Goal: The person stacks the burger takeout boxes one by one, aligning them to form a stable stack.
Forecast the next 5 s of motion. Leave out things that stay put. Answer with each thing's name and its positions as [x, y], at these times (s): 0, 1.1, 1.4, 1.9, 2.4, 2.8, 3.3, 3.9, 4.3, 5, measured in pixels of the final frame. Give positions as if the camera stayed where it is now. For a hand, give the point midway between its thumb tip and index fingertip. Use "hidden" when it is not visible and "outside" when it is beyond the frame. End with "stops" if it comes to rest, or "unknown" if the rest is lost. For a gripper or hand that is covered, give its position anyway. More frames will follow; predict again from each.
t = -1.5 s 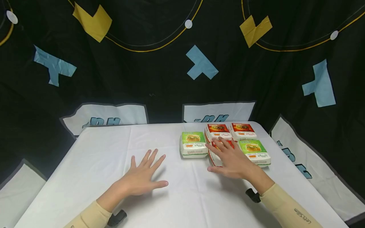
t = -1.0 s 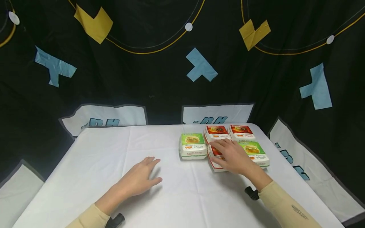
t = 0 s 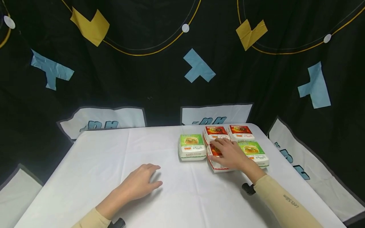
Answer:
left hand: [157, 173] [175, 156] [179, 152] [184, 147] [186, 145] [187, 145] [187, 146] [187, 146] [187, 146] [181, 148]

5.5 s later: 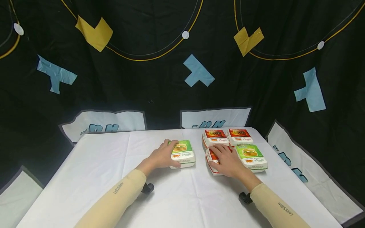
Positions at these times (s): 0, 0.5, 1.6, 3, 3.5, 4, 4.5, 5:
green and white burger box: [182, 153] [177, 154] [168, 156] stops
left hand: [176, 153] [171, 153] [162, 155] stops
right hand: [204, 154] [204, 153] [204, 154] [208, 161] [208, 160] [208, 160] [206, 160] [203, 158]

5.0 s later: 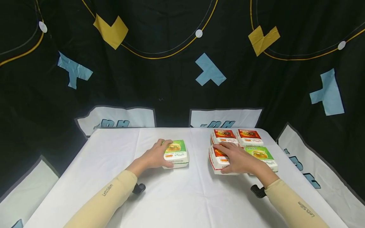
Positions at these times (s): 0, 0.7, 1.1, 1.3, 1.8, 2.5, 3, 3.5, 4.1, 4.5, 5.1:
red and white burger box: [225, 159] [218, 155] [213, 153] [211, 152] [208, 150] [201, 146] [196, 143] [191, 142] [189, 143] stops
right hand: [211, 157] [205, 154] [201, 152] [199, 152] [196, 149] [189, 146] [184, 144] [179, 142] stops

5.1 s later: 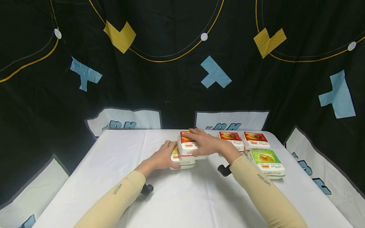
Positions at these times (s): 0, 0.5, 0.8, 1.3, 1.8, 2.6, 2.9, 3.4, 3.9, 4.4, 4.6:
red and white burger box: [192, 145] [191, 145] [191, 145] [191, 145] [189, 145] [185, 145] stops

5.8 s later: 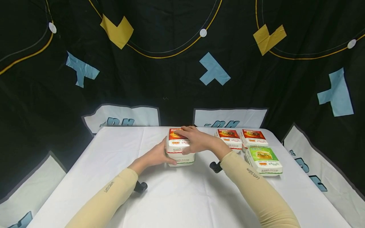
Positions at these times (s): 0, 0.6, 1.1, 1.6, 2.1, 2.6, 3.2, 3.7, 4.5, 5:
left hand: [173, 149] [172, 148] [171, 147] [168, 143] [172, 138] stops
right hand: [174, 142] [174, 142] [174, 142] [173, 142] [174, 142] [174, 142] [176, 142] [183, 143] [198, 147] [208, 149]

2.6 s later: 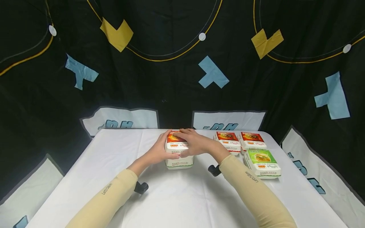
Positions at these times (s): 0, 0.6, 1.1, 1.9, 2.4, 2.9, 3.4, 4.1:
right hand: [173, 144] [175, 145] [182, 145] [197, 150] [207, 152] [218, 155] [228, 157] [236, 158]

